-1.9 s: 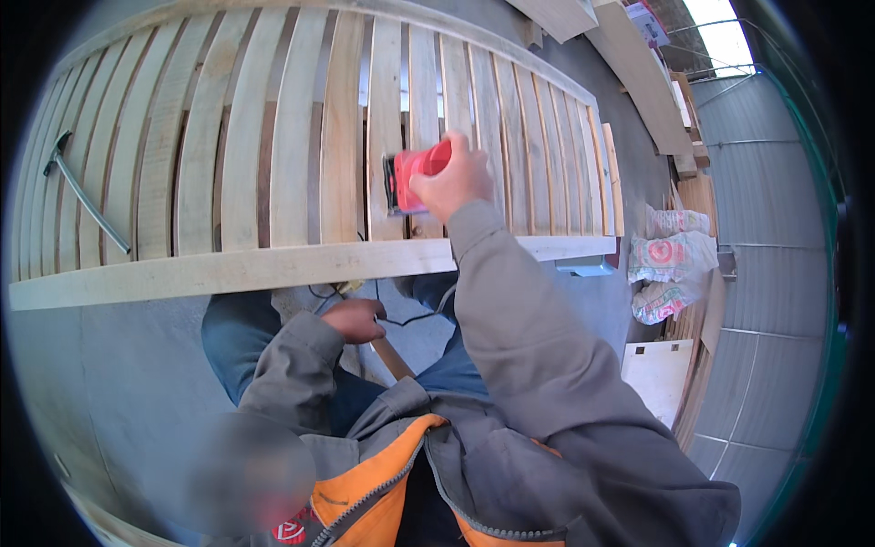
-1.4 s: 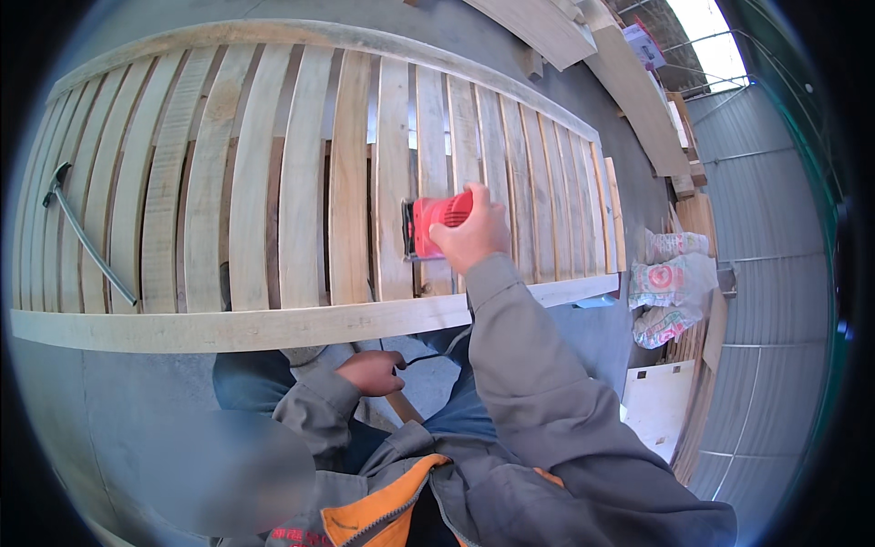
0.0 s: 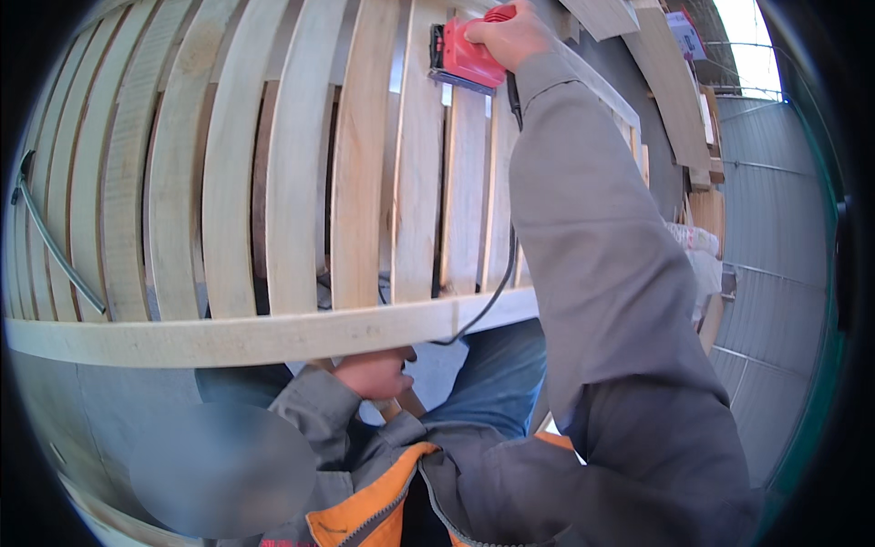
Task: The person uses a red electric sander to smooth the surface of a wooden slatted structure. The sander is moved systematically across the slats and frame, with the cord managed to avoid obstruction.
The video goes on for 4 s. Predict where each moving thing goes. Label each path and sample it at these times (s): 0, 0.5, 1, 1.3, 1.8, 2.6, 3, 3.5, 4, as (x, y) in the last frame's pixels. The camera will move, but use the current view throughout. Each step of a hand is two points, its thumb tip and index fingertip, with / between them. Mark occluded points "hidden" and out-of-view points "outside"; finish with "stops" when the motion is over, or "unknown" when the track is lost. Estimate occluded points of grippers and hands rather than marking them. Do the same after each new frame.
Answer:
red electric sander: (469, 52) (443, 174) (453, 238) (452, 231) (444, 235) (443, 208) (444, 226) (437, 233) (401, 240)
left hand: (408, 381)/(408, 358) (393, 377)/(392, 356) (426, 370)/(416, 329) (469, 258)/(453, 204) (445, 225)/(441, 155) (463, 195)/(441, 139) (471, 207)/(428, 179) (451, 215)/(424, 198) (415, 222)/(391, 205)
right hand: (468, 30)/(504, 11) (451, 164)/(494, 125) (449, 239)/(490, 189) (437, 231)/(469, 173) (478, 253)/(486, 215) (516, 329)/(523, 318) stops

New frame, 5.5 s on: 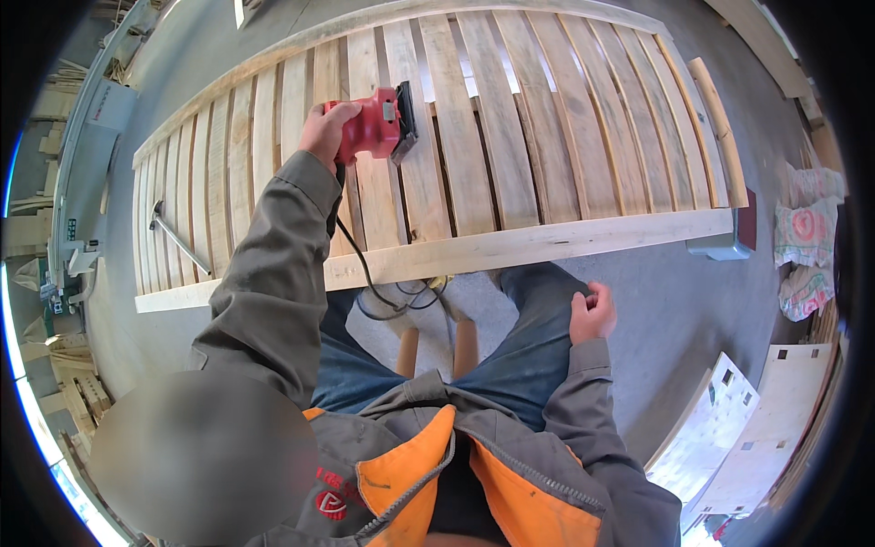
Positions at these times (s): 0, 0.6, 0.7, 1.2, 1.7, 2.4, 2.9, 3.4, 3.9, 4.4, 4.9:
red electric sander: (372, 126) (365, 80) (362, 70) (359, 41) (358, 38) (365, 99) (374, 168) (384, 206) (382, 142) (379, 70) (374, 38)
left hand: (354, 104)/(348, 108) (349, 59)/(342, 65) (346, 49)/(342, 56) (342, 20)/(347, 28) (341, 18)/(347, 27) (349, 79)/(345, 85) (356, 151)/(348, 149) (362, 191)/(351, 185) (365, 119)/(351, 121) (368, 43)/(358, 52) (366, 13)/(362, 23)

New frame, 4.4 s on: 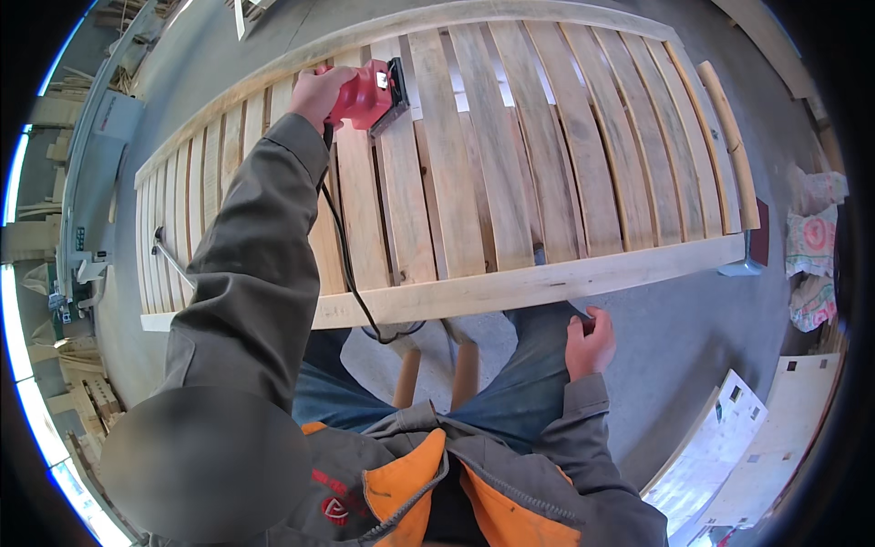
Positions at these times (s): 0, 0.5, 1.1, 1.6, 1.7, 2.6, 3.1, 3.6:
red electric sander: (365, 96) (360, 60) (362, 52) (369, 95) (372, 111) (387, 246) (377, 196) (364, 93)
left hand: (350, 67)/(342, 76) (348, 33)/(346, 43) (356, 27)/(350, 37) (359, 68)/(342, 75) (362, 86)/(341, 88) (370, 229)/(349, 221) (359, 175)/(341, 174) (353, 66)/(336, 72)

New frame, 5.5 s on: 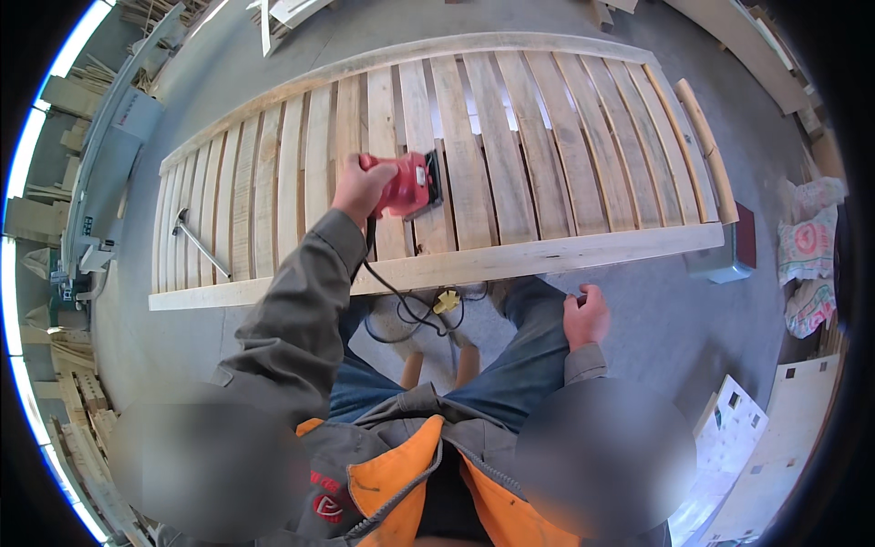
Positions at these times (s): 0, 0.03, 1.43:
red electric sander: (402, 185) (403, 196) (308, 244)
left hand: (392, 167)/(377, 166) (390, 176)/(374, 174) (290, 241)/(269, 226)

